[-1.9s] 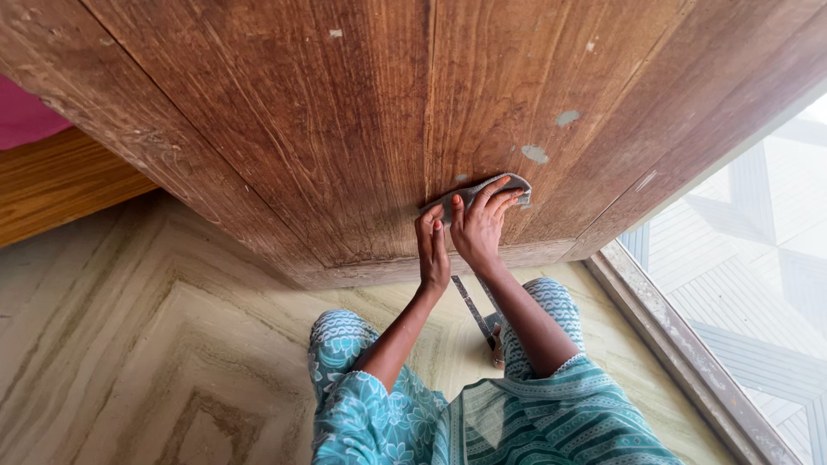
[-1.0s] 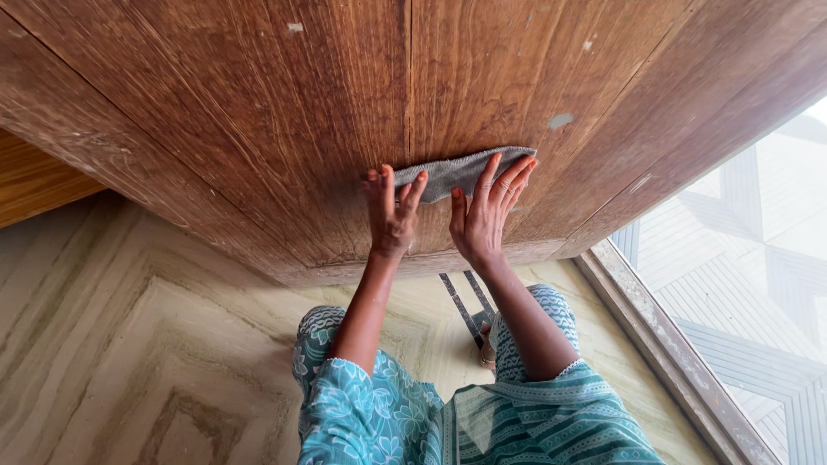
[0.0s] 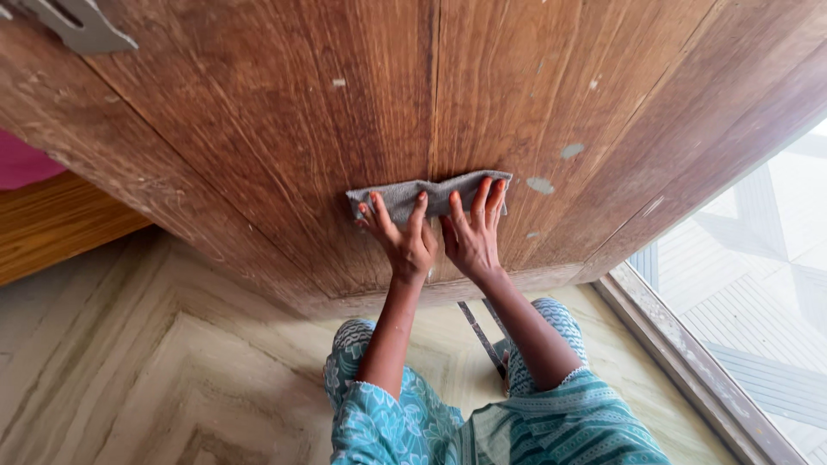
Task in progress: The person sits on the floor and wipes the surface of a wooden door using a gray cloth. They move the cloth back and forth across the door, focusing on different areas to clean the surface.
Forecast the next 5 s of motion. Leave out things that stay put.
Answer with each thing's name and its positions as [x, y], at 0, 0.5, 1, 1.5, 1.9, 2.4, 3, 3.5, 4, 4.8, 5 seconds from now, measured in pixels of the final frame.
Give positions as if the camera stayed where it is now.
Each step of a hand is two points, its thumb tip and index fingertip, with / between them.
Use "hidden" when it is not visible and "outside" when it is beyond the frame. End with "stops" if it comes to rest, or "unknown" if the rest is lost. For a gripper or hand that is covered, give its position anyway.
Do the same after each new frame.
gray cloth: [430, 195] [428, 210] [419, 220] [333, 175] [272, 206] [348, 244] [446, 215] [454, 182] [445, 190] [430, 228] [436, 213]
left hand: [422, 214]/[421, 194] [429, 231]/[432, 207] [424, 245]/[422, 214] [389, 183]/[299, 160] [294, 206]/[223, 217] [367, 236]/[311, 250] [472, 224]/[450, 199] [450, 205]/[439, 177] [425, 206]/[431, 185] [419, 258]/[413, 232] [420, 238]/[417, 210]
right hand: [443, 217]/[452, 192] [437, 237]/[445, 204] [431, 253]/[427, 216] [457, 236]/[454, 208] [465, 229]/[457, 216] [466, 248]/[456, 238] [460, 264]/[458, 232] [450, 211]/[467, 180] [434, 213]/[444, 184] [426, 265]/[423, 231] [431, 244]/[427, 212]

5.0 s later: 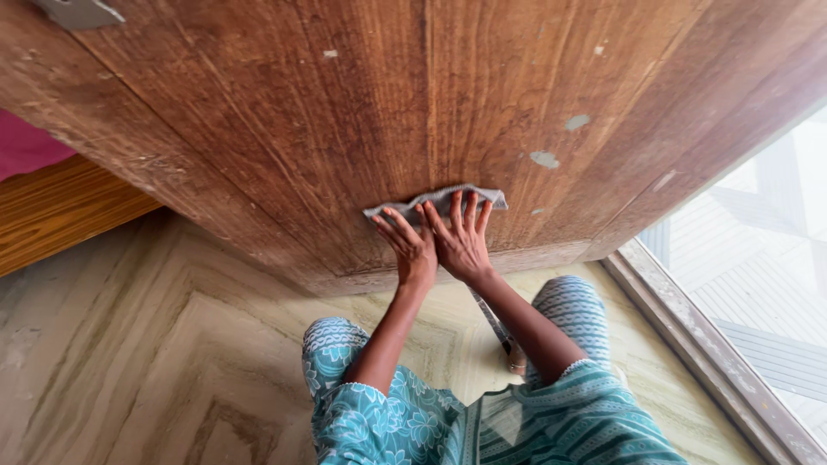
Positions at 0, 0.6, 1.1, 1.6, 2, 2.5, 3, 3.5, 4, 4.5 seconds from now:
gray cloth: [437, 204] [637, 108] [671, 175] [522, 208] [286, 102] [558, 16] outside [617, 58] [180, 98] [373, 99]
left hand: [423, 229]/[418, 202] [441, 193]/[409, 165] [414, 215]/[360, 183] [429, 240]/[381, 211] [427, 237]/[391, 202] [422, 213]/[365, 175] [425, 217]/[351, 181] [428, 218]/[360, 180] [420, 220]/[357, 188] [421, 222]/[354, 188]
right hand: [433, 235]/[428, 203] [548, 143]/[627, 101] [649, 177]/[691, 178] [469, 222]/[509, 190] [280, 191]/[226, 133] unknown

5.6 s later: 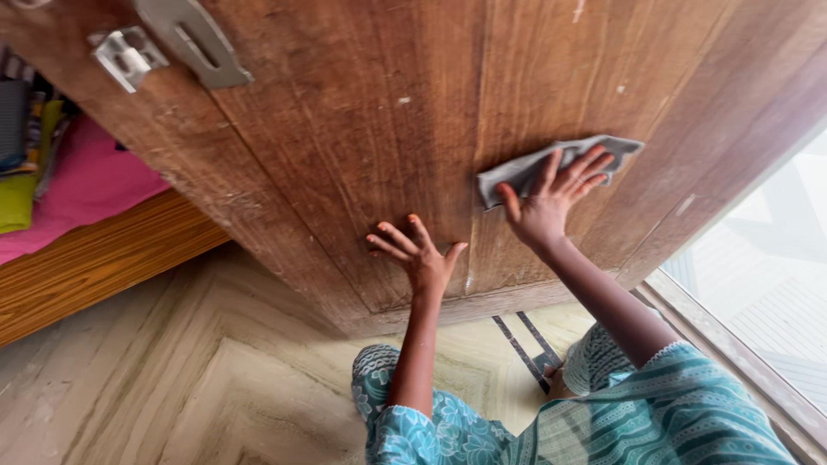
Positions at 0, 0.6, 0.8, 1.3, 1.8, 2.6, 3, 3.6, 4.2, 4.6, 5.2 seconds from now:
gray cloth: [558, 168] [458, 186] [558, 169] [668, 176] [646, 183] [582, 207] [575, 212] [543, 219] [473, 250] [481, 257] [497, 255]
left hand: [465, 244]/[411, 216] [463, 249]/[415, 220] [462, 245]/[408, 218] [458, 246]/[407, 220] [456, 249]/[402, 224] [460, 261]/[412, 220] [469, 298]/[443, 280] [477, 256]/[472, 247] [464, 239]/[475, 244] [459, 247]/[467, 245] [468, 257]/[469, 237]
right hand: [502, 187]/[562, 153] [442, 228]/[424, 198] [517, 202]/[532, 163] [630, 183]/[683, 165] [631, 184]/[669, 183] [569, 209]/[612, 208] [569, 217]/[611, 207] [550, 219]/[569, 204] [484, 250]/[479, 236] [499, 245]/[493, 233] [524, 230]/[520, 213]

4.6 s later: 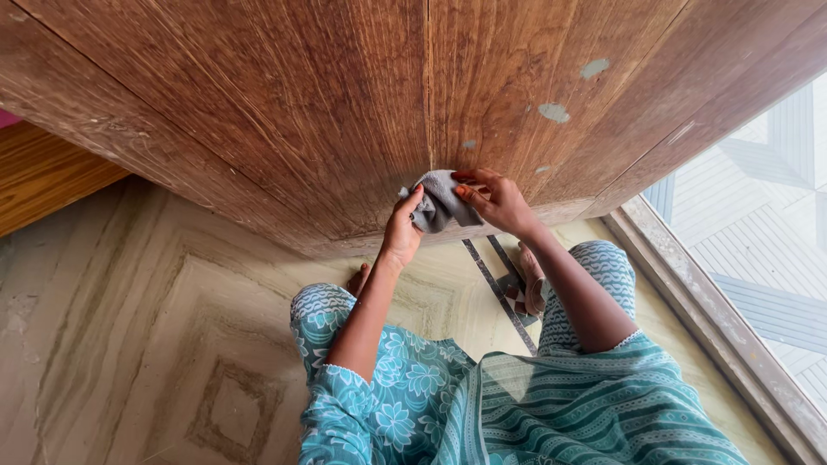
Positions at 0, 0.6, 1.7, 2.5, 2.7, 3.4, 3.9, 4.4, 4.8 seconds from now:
gray cloth: [439, 201] [457, 201] [443, 185] [432, 166] [435, 152] [434, 155] [438, 199] [429, 170] [380, 151]
left hand: [416, 188]/[426, 186] [421, 203]/[426, 178] [394, 198]/[392, 193] [381, 189]/[370, 175] [410, 185]/[379, 166] [428, 178]/[427, 150] [437, 235]/[434, 199] [424, 202]/[426, 165] [411, 171]/[362, 143]
right hand: [459, 190]/[455, 174] [492, 172]/[489, 151] [500, 153]/[503, 142] [490, 154]/[495, 145] [471, 166]/[489, 135] [440, 179]/[433, 147] [444, 232]/[439, 199] [438, 200]/[435, 163] [411, 191]/[405, 153]

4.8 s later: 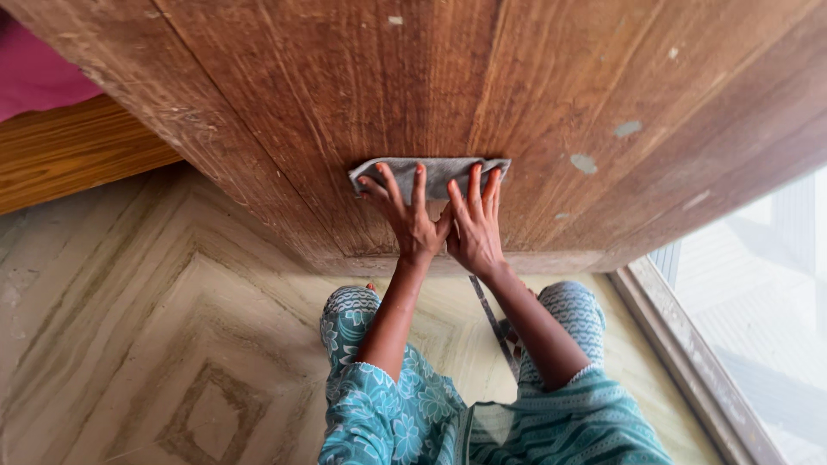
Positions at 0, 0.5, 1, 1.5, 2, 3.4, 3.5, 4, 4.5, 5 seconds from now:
gray cloth: [430, 176] [328, 164] [373, 206] [426, 213] [447, 209] [709, 206] [683, 214] [579, 197] [560, 195] [622, 187]
left hand: [456, 198]/[417, 165] [357, 163]/[279, 162] [383, 203]/[344, 218] [444, 209]/[387, 215] [456, 215]/[419, 201] [423, 229]/[398, 192] [425, 232]/[399, 193] [436, 232]/[411, 201] [443, 216]/[410, 210] [448, 201]/[412, 206]
right hand: [449, 216]/[454, 181] [470, 213]/[474, 180] [500, 226]/[503, 194] [505, 235]/[493, 221] [452, 240]/[450, 214] [682, 206]/[700, 211] [652, 212]/[671, 223] [538, 199]/[556, 196] [526, 208]/[540, 191] [577, 197]/[614, 180]

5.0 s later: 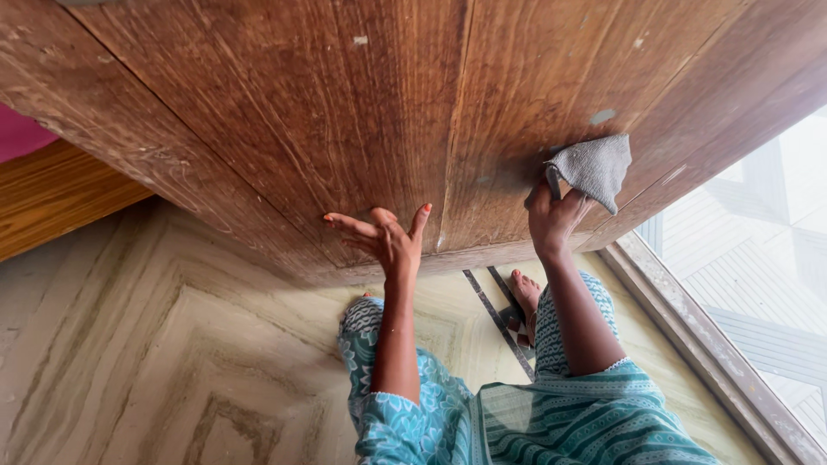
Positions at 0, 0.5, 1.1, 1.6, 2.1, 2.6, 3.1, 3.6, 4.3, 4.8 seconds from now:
gray cloth: [589, 169] [620, 167] [613, 161] [608, 162] [604, 162] [600, 166] [587, 168] [582, 168] [473, 84] outside
left hand: [426, 209]/[391, 219] [426, 209]/[393, 221] [413, 217]/[354, 202] [431, 205]/[362, 185] [429, 197]/[356, 178] [409, 220]/[359, 197] [427, 232]/[371, 202] [432, 222]/[367, 176] [416, 226]/[372, 191] [395, 219]/[342, 195]
right hand: [549, 184]/[580, 164] [573, 178]/[624, 159] [573, 183]/[602, 168] [556, 177]/[596, 162] [551, 179]/[589, 167] [548, 185]/[593, 159] [532, 189]/[570, 159] [532, 193]/[571, 162] [394, 129]/[402, 103] outside

